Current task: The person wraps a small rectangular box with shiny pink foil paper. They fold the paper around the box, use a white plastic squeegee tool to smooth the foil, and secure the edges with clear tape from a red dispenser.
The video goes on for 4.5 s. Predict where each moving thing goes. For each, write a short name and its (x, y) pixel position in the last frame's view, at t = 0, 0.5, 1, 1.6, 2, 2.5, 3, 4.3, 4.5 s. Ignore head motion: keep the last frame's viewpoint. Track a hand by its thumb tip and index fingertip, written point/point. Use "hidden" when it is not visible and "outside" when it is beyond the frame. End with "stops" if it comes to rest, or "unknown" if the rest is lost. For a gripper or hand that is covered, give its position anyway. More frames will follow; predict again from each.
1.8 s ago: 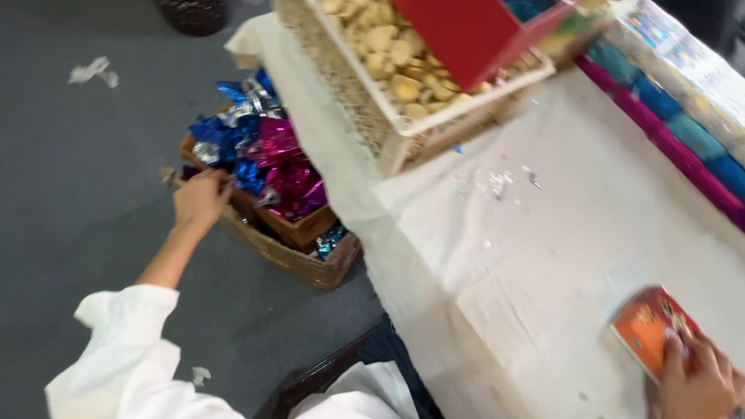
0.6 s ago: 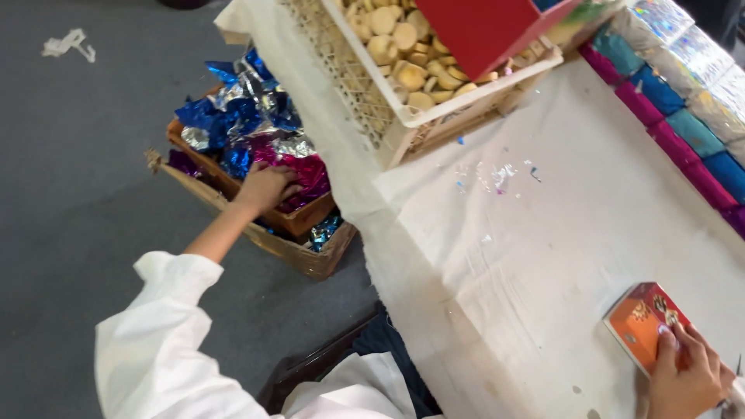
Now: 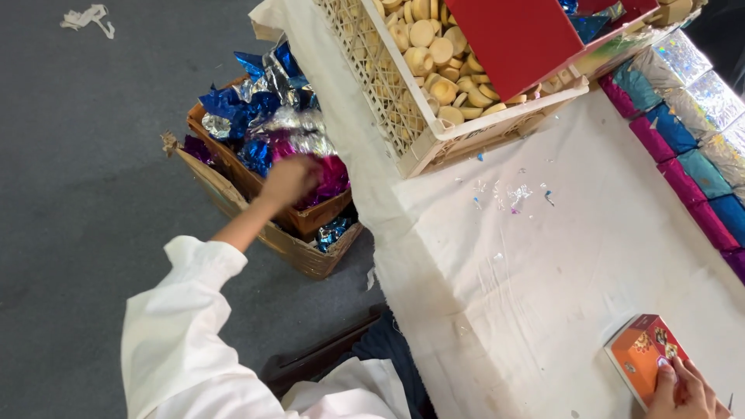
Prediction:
pink and silver foil sheet: (310, 163) (303, 159) (280, 120) (330, 155) (370, 171) (376, 163) (393, 159) (259, 61) (261, 59)
blue and silver foil sheet: (265, 126) (265, 126) (265, 126) (265, 126) (320, 136) (300, 105) stops
left hand: (319, 179)/(320, 171) (311, 175)/(314, 172) (265, 93)/(253, 91) (354, 193)/(341, 179) (312, 147)/(309, 133) (265, 127)/(239, 105) (308, 188)/(309, 157) (287, 129)/(285, 129) (293, 127)/(293, 126)
right hand: (673, 373)/(681, 368) (473, 282)/(479, 260) (469, 285)/(471, 270) (361, 194)/(354, 166) (394, 181)/(394, 174) (413, 179)/(412, 169) (421, 180)/(421, 169) (315, 214)/(330, 179) (315, 204)/(328, 176)

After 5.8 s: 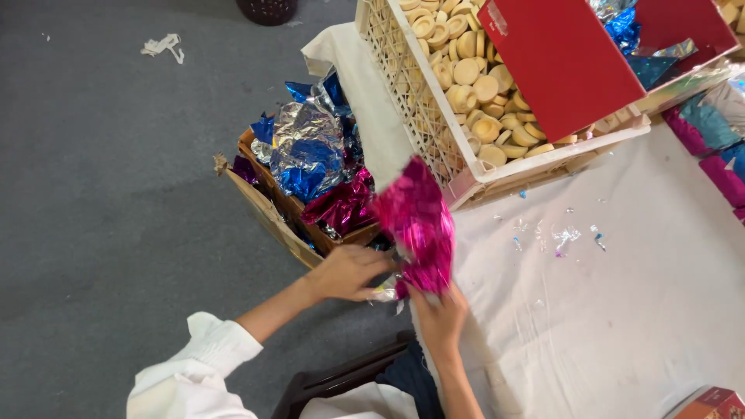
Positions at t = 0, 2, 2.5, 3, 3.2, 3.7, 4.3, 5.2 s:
pink and silver foil sheet: (417, 227) (544, 319) (571, 329) outside outside outside (719, 376) (693, 393)
blue and silver foil sheet: (307, 149) (307, 149) (300, 171) (402, 239) (402, 239) hidden hidden hidden
left hand: (380, 285)/(382, 264) (344, 207)/(348, 194) (296, 127)/(302, 133) (712, 392)/(716, 339) outside (708, 376)/(689, 331) (706, 371)/(697, 341) (702, 371)/(698, 347)
right hand: (411, 285)/(421, 271) (504, 371)/(531, 366) (533, 377)/(552, 371) outside outside outside outside outside

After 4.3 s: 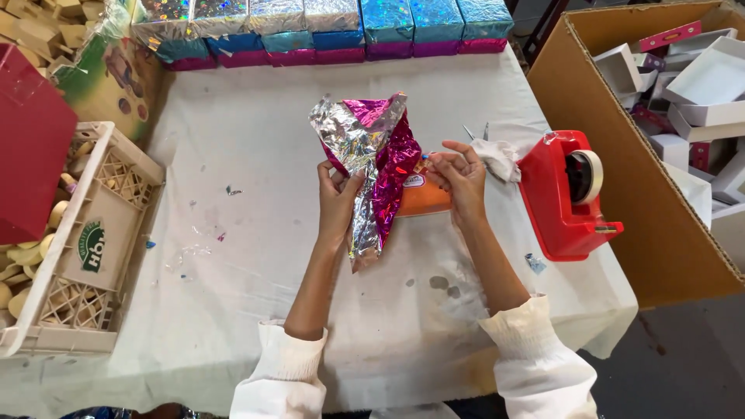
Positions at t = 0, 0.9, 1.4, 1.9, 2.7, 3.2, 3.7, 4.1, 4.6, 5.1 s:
pink and silver foil sheet: (370, 163) (378, 185) (389, 193) (390, 193) (359, 176) (365, 185) (361, 189) (367, 180) (372, 180) (368, 187)
left hand: (361, 171)/(345, 162) (362, 173)/(348, 164) (365, 175)/(352, 167) (358, 178)/(338, 168) (338, 172)/(320, 166) (339, 174)/(322, 168) (339, 171)/(322, 162) (340, 174)/(325, 153) (342, 172)/(328, 162) (324, 173)/(316, 168)
right hand: (439, 156)/(443, 144) (471, 144)/(469, 147) (447, 159)/(445, 158) (456, 155)/(457, 158) (592, 129)/(595, 126) (579, 138)/(595, 123) (472, 115)/(480, 90) (400, 160)/(413, 128) (418, 152)/(414, 137) (435, 148)/(456, 117)

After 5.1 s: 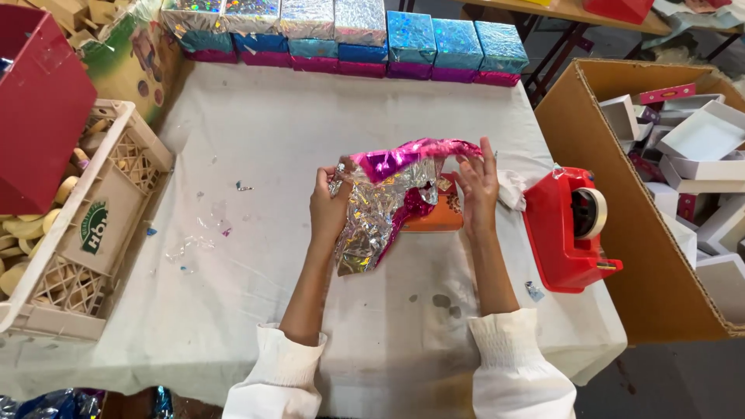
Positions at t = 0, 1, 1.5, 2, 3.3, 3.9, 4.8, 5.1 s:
pink and silver foil sheet: (390, 196) (401, 209) (380, 203) (366, 205) (370, 222) (384, 228) (382, 236) (382, 235)
left hand: (349, 177)/(340, 172) (367, 185)/(365, 177) (346, 175)/(317, 169) (414, 224)/(401, 178) (413, 213)/(399, 165) (404, 196)/(393, 166) (394, 195)/(393, 172) (393, 194)/(388, 177)
right hand: (461, 166)/(482, 139) (426, 191)/(453, 141) (435, 189)/(454, 145) (444, 170)/(454, 147) (434, 179)/(438, 180) (426, 193)/(424, 170) (410, 197)/(414, 186) (410, 197)/(415, 188)

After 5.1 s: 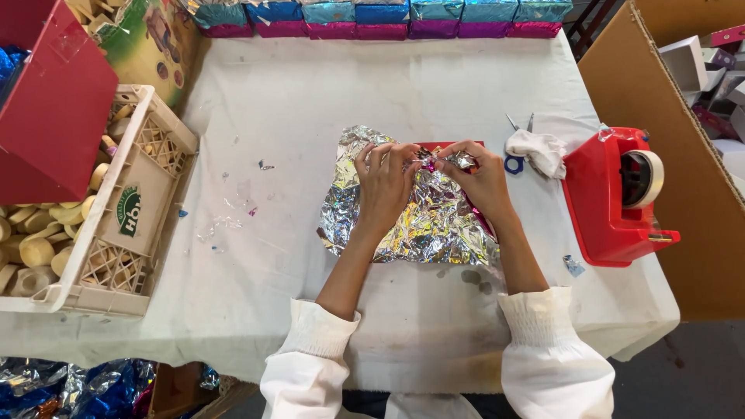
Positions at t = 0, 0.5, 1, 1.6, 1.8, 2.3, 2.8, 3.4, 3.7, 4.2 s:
pink and silver foil sheet: (407, 207) (405, 205) (402, 210) (402, 219) (399, 220) (399, 219) (395, 217) (396, 213) (396, 201) (399, 197)
left hand: (418, 163)/(412, 146) (405, 159)/(399, 146) (409, 156)/(406, 142) (418, 162)/(411, 162) (418, 161)/(412, 161) (404, 157)/(398, 163) (399, 156)/(392, 165) (349, 132)/(347, 141) (332, 136)/(324, 142) (249, 156)/(242, 158)
right hand: (437, 166)/(442, 156) (447, 157)/(451, 151) (445, 161)/(449, 145) (424, 186)/(432, 163) (421, 183)/(427, 168) (419, 184)/(421, 176) (415, 189)/(415, 179) (421, 183)/(423, 173) (435, 170)/(438, 161) (440, 168)/(441, 160)

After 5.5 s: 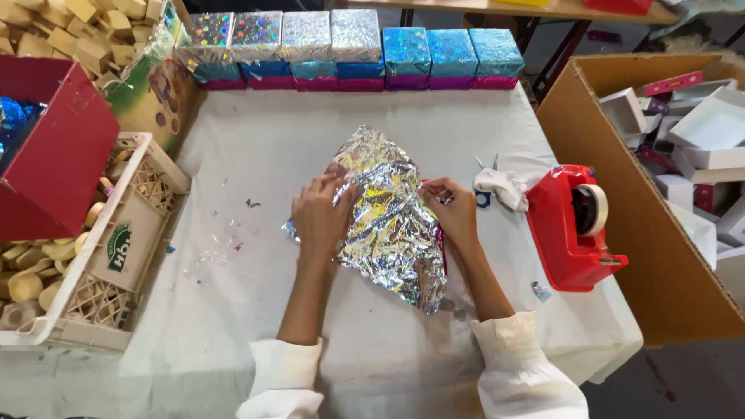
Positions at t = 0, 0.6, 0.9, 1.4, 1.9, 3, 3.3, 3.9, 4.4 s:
pink and silver foil sheet: (378, 219) (381, 237) (378, 208) (388, 190) (398, 206) (398, 187) (397, 199) (391, 207) (391, 206)
left hand: (346, 189)/(341, 182) (334, 186)/(323, 173) (361, 196)/(356, 187) (370, 212)/(362, 184) (433, 243)/(425, 222) (391, 189)/(374, 161) (407, 224)/(394, 180) (416, 237)/(390, 193) (415, 229)/(389, 184)
right hand: (421, 193)/(426, 186) (420, 201)/(421, 195) (432, 187)/(435, 183) (448, 180)/(455, 173) (458, 180)/(471, 175) (453, 195)/(448, 179) stops

